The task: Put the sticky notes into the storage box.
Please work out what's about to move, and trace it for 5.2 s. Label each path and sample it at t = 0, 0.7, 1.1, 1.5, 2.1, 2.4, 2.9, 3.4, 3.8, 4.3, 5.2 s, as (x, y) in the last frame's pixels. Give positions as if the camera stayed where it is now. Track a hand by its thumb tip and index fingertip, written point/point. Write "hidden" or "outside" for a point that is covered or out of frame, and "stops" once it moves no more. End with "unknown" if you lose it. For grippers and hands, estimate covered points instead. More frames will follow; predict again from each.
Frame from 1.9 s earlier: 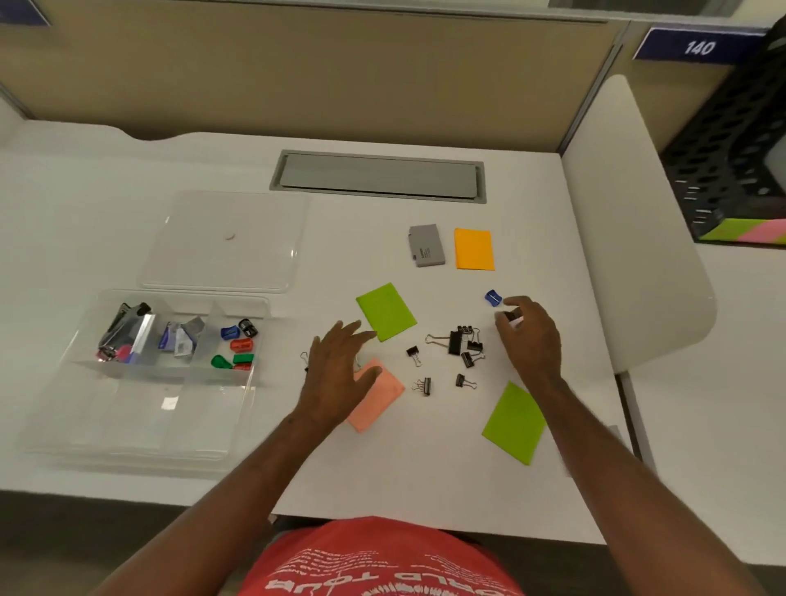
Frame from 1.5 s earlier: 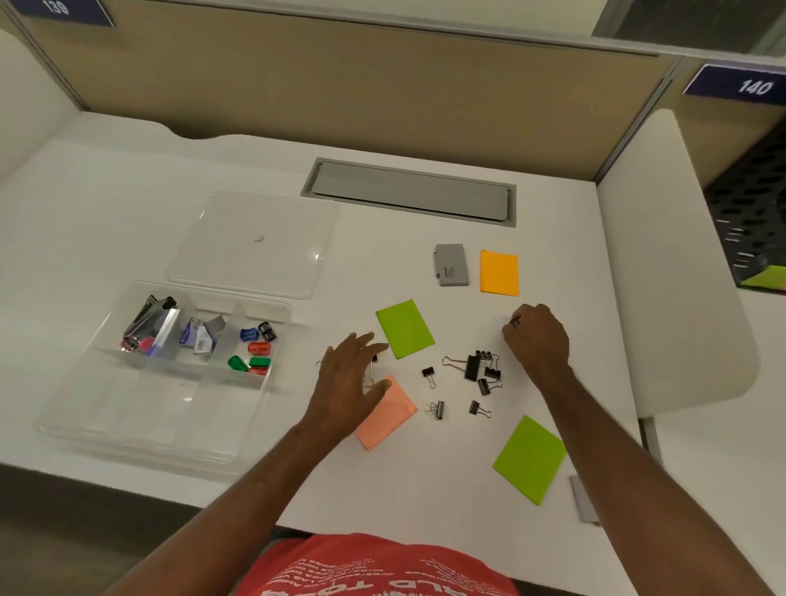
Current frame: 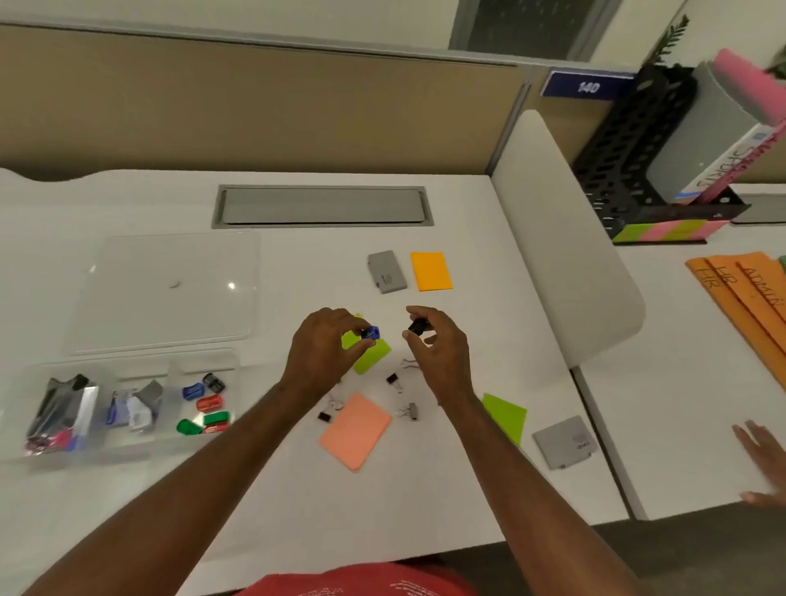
blue pencil sharpener: (372, 333) (216, 388) (225, 404) stops
black pencil sharpener: (419, 326) (240, 360) hidden hidden hidden hidden hidden (204, 404) stops
green sticky note pad: (367, 349) (367, 349) (367, 349) (367, 349) (368, 345) (369, 346) (359, 340) (323, 326) (159, 366) (5, 500) (18, 559)
salmon pink sticky note pad: (355, 431) (355, 431) (355, 431) (355, 431) (345, 433) (350, 434) (368, 425) (383, 352) (296, 349) (168, 375) (47, 511)
left hand: (370, 341)/(364, 332) (190, 390)/(189, 364) (193, 384)/(193, 348) (273, 374)/(280, 340) (364, 356)/(353, 316) (357, 362)/(347, 323) (353, 345)/(333, 315) (301, 332)/(292, 337) (126, 395)/(124, 400) outside outside
right hand: (407, 334)/(409, 310) (205, 379)/(204, 344) (213, 376)/(213, 347) (301, 383)/(300, 357) (342, 437)/(356, 383) (348, 438)/(363, 382) (379, 404)/(388, 403) (408, 350)/(406, 350) (319, 352)/(313, 346) (180, 378)/(171, 373) (24, 443)/(15, 426)

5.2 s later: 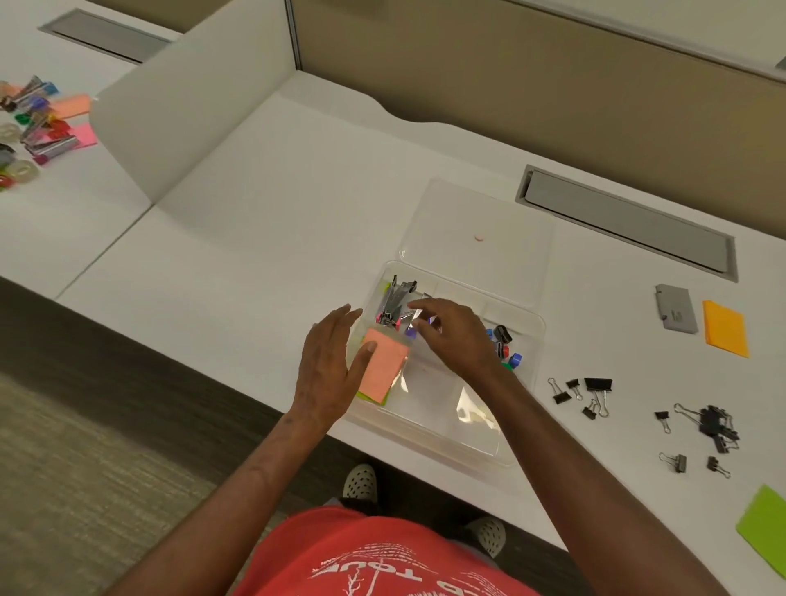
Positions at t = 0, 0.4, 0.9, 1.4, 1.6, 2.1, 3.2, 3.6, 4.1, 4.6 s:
green sticky note pad: (766, 527) (766, 527) (766, 527) (766, 527) (766, 527) (780, 537) (780, 497) (766, 469) (703, 430) (584, 397)
orange sticky note pad: (726, 328) (726, 328) (726, 328) (726, 328) (726, 328) (726, 328) (728, 330) (748, 370) (761, 374) (709, 337)
left hand: (372, 341)/(355, 311) (433, 334)/(420, 288) (584, 353)/(585, 300) (707, 433)/(715, 382) (738, 477)/(755, 428) (771, 547)/outside (780, 478)/outside (747, 442)/(747, 440) (679, 409)/(672, 406) (554, 386)/(554, 378)
right hand: (417, 320)/(409, 304) (494, 338)/(499, 304) (617, 360)/(653, 328) (741, 433)/outside (785, 464)/outside outside (730, 357)/(740, 313) (744, 388)/(767, 348) (755, 383)/outside (747, 340)/(746, 328)

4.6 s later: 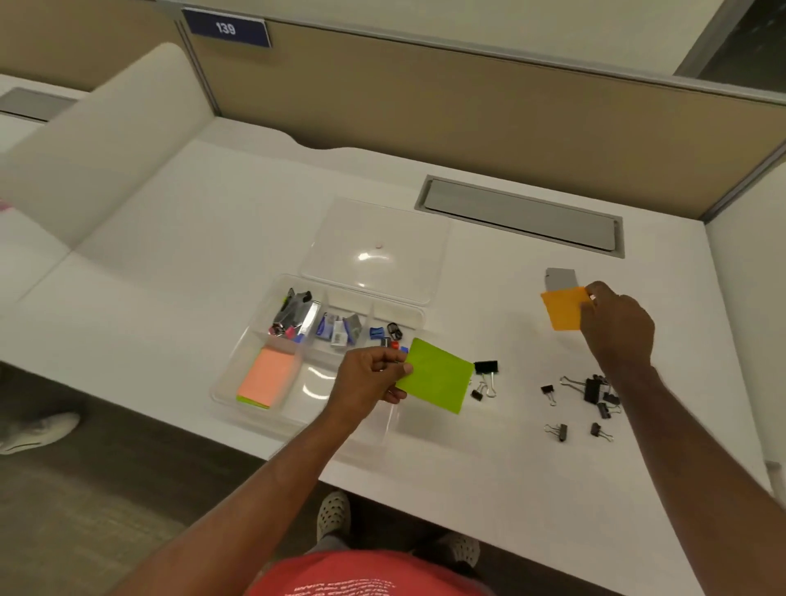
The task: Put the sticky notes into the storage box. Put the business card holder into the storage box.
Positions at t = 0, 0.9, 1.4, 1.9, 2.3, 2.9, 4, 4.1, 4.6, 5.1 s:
green sticky note pad: (435, 375) (227, 362) (242, 396) stops
orange sticky note pad: (567, 308) (326, 293) (271, 375) (257, 375) stops
gray business card holder: (743, 537) (743, 537) (743, 537) (743, 537) (743, 537) (743, 537) (743, 537) (729, 530) (708, 505) (602, 388)
left hand: (407, 368)/(408, 361) (216, 369)/(205, 384) (217, 360)/(219, 358) (287, 334)/(273, 288) (376, 316)/(370, 269) (511, 337)/(513, 292) (705, 525)/(723, 474) (702, 534)/(722, 485) (687, 519)/(705, 468) (596, 385)/(591, 370)
right hand: (593, 306)/(595, 296) (323, 283)/(331, 277) (255, 351)/(258, 332) (322, 319)/(326, 276) (413, 309)/(435, 269) (558, 348)/(589, 319) (734, 508)/(770, 488) (731, 517)/(775, 501) (706, 475)/(717, 467) (617, 344)/(617, 343)

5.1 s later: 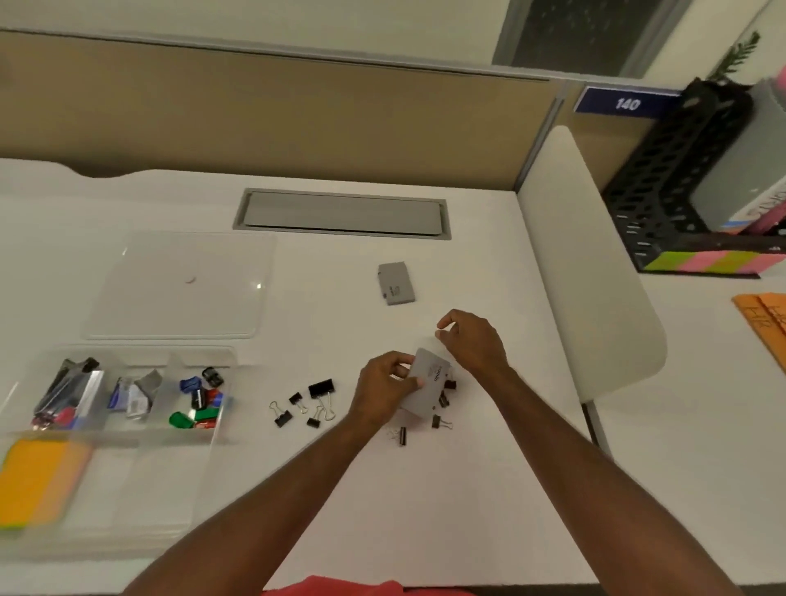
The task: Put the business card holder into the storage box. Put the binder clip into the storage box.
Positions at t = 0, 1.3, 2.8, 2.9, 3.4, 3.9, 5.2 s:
gray business card holder: (425, 382) (277, 365) (67, 496) (67, 496) hidden hidden hidden
gray business card holder: (395, 283) (351, 331) (111, 431) (101, 451) (88, 481) stops
large black binder clip: (428, 381) (428, 381) (428, 381) (428, 381) (428, 381) (428, 381) (407, 382)
left hand: (420, 380)/(416, 365) (261, 354)/(260, 355) (72, 468)/(68, 452) (61, 464)/(67, 433) (68, 459)/(72, 413) (228, 416)/(235, 378) (308, 396)/(302, 367)
right hand: (438, 332)/(439, 330) (357, 337)/(359, 331) (122, 416)/(120, 399) (109, 429)/(113, 414) (128, 438)/(123, 418) (294, 396)/(292, 369) (415, 396)/(407, 379)

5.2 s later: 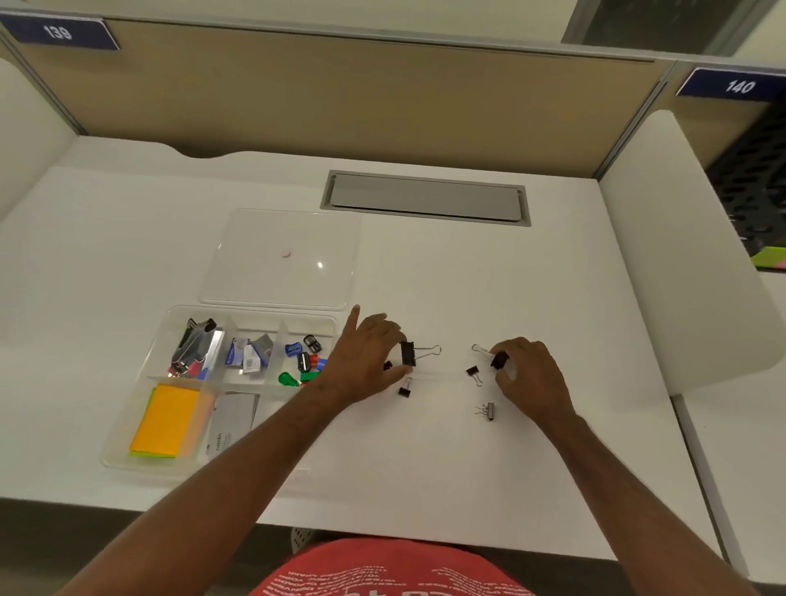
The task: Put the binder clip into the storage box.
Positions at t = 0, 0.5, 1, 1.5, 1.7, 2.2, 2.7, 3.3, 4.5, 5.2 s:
large black binder clip: (408, 354) (328, 356) (280, 402) (271, 426) stops
large black binder clip: (499, 360) (475, 351) (364, 360) (289, 436) stops
small black binder clip: (404, 392) (404, 392) (404, 392) (404, 392) (404, 392) (404, 392) (404, 388) (422, 367) hidden hidden
left hand: (408, 366)/(400, 339) (324, 373)/(314, 341) (269, 420)/(270, 389) (257, 403)/(256, 347) (275, 400)/(278, 345) (356, 397)/(363, 352) (353, 376)/(378, 369) (369, 381)/(380, 371) (302, 407)/(303, 366) (369, 368)/(390, 347)
right hand: (505, 375)/(496, 358) (474, 352)/(466, 352) (356, 361)/(347, 357) (302, 397)/(299, 384) (324, 397)/(323, 374) (401, 403)/(400, 377) (408, 393)/(406, 386) (421, 372)/(418, 368) (346, 376)/(336, 366) (460, 378)/(451, 368)

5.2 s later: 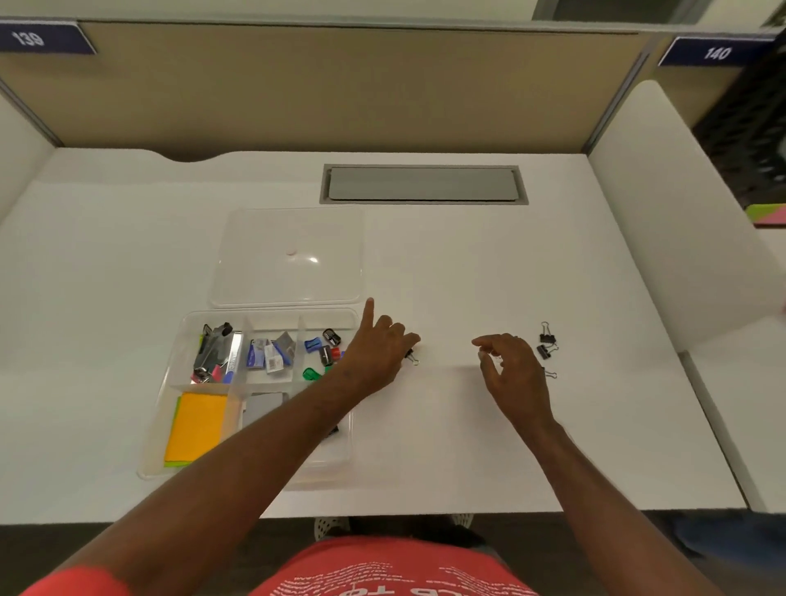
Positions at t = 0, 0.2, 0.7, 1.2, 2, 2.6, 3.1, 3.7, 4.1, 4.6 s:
small black binder clip: (409, 353) (412, 356) (417, 352) (374, 360) hidden hidden hidden hidden hidden hidden
small black binder clip: (490, 348) (490, 348) (492, 347) (460, 345) (338, 398) hidden hidden hidden hidden hidden
small black binder clip: (513, 340) (513, 340) (513, 340) (513, 340) (513, 340) (512, 340) (512, 340) (506, 333) (485, 334) hidden
small black binder clip: (547, 338) (547, 338) (547, 338) (547, 338) (547, 338) (547, 338) (547, 338) (547, 336) (551, 332) (590, 323)
left hand: (393, 355)/(412, 333) (396, 345)/(410, 332) (412, 348)/(409, 338) (377, 368)/(370, 355) (319, 387)/(305, 360) (447, 363)/(439, 325) (518, 348)/(517, 324) (514, 330)/(515, 332) (492, 324)/(497, 325) (529, 369)/(508, 375)
right hand: (486, 355)/(476, 346) (503, 353)/(494, 342) (500, 347)/(495, 336) (466, 351)/(458, 346) (357, 373)/(346, 362) (489, 344)/(483, 324) (565, 352)/(562, 333) (558, 334)/(551, 324) (553, 335)/(546, 321) (607, 315)/(590, 307)

